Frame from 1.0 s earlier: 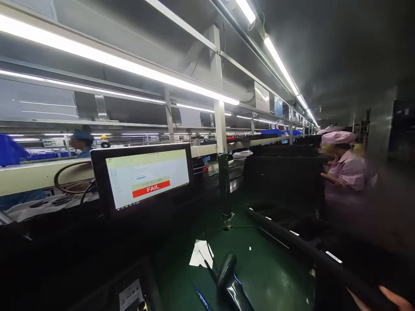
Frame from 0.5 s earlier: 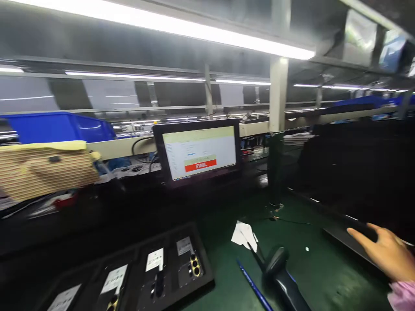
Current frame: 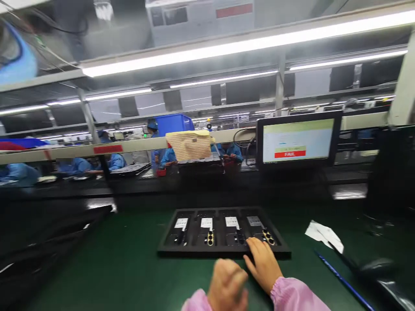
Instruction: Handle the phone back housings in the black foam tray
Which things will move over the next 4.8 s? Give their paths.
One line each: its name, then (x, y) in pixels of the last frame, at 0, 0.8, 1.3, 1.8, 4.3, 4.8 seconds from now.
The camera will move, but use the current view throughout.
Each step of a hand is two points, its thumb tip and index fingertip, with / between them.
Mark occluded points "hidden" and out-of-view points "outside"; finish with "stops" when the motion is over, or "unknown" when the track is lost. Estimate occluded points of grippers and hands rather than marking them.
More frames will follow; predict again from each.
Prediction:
black foam tray with phone housings: (222, 233) (209, 289) (203, 262) (215, 279) (225, 250) (232, 253)
left hand: (242, 287)/(241, 274) (180, 286)/(167, 258) (179, 251)/(183, 233) (215, 248)/(225, 243) (154, 236)/(161, 241) (153, 236)/(160, 241)
right hand: (248, 254)/(245, 241) outside unknown

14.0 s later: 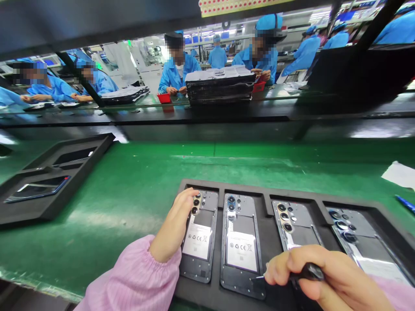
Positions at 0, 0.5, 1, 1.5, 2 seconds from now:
small black screwdriver: hidden hidden (292, 300) (332, 254) (295, 269)

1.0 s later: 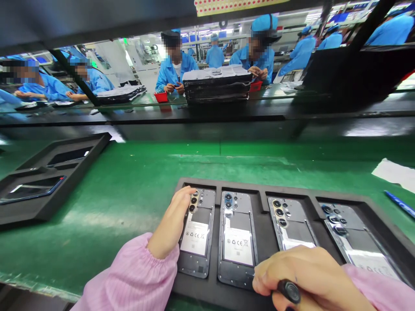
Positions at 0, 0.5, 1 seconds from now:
small black screwdriver: (284, 289) (321, 245) (288, 260)
right hand: (276, 276)/(278, 309) (339, 240)/(334, 233) (287, 260)/(277, 269)

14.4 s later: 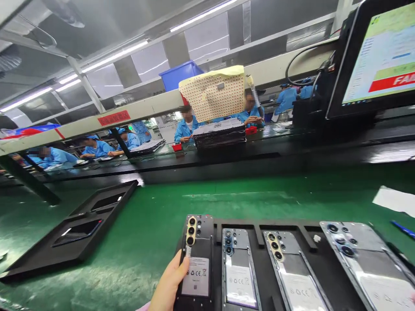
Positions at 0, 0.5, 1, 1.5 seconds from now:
phone housing with blue camera rings: hidden hidden (402, 299) outside

